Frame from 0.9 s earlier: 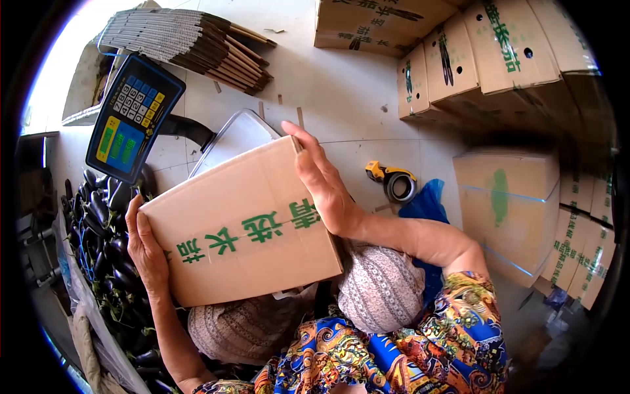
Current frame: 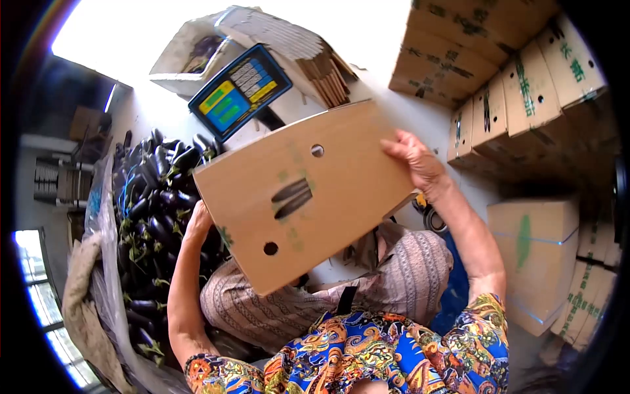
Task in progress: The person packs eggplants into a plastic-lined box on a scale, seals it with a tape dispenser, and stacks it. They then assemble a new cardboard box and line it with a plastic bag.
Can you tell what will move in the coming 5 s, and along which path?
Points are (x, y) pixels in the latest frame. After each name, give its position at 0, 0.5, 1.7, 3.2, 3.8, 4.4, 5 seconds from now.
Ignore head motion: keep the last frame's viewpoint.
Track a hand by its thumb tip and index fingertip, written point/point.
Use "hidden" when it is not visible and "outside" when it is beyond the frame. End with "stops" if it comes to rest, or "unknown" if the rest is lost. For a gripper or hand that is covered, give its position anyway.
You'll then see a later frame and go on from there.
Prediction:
cardboard box with green print: (303, 195) (292, 215) (320, 192) (312, 216) stops
blue plastic bag: hidden hidden hidden hidden (460, 269) (471, 275) (526, 278)
left hand: (215, 195)/(224, 194) (209, 193)/(224, 175) (256, 183)/(268, 179) (228, 227)/(229, 218) (214, 241)/(218, 232) (300, 266)/(307, 235) (419, 249)/(431, 216)
right hand: (385, 142)/(373, 132) (310, 261)/(301, 254) (382, 162)/(399, 143) (470, 280)/(471, 278) (443, 274)/(446, 269) (477, 279)/(479, 284) unknown

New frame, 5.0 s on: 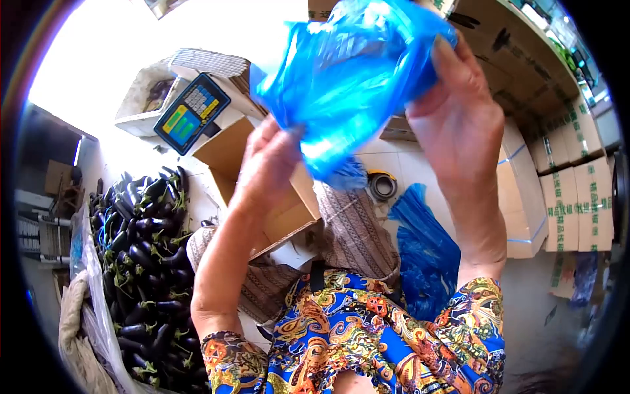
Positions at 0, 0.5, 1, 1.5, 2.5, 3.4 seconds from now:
blue plastic bag: (349, 79) (270, 83) (277, 152) (261, 162) (240, 199) (236, 181)
left hand: (300, 125)/(309, 112) (194, 133)/(199, 134) (212, 169)/(210, 143) (215, 127)/(223, 126) (206, 139)/(222, 124) (182, 161)/(186, 153)
right hand: (455, 53)/(423, 15) (365, 44)/(363, 25) (322, 128)/(299, 92) (325, 158)/(308, 143) (242, 138)/(264, 96) (273, 94)/(269, 93)

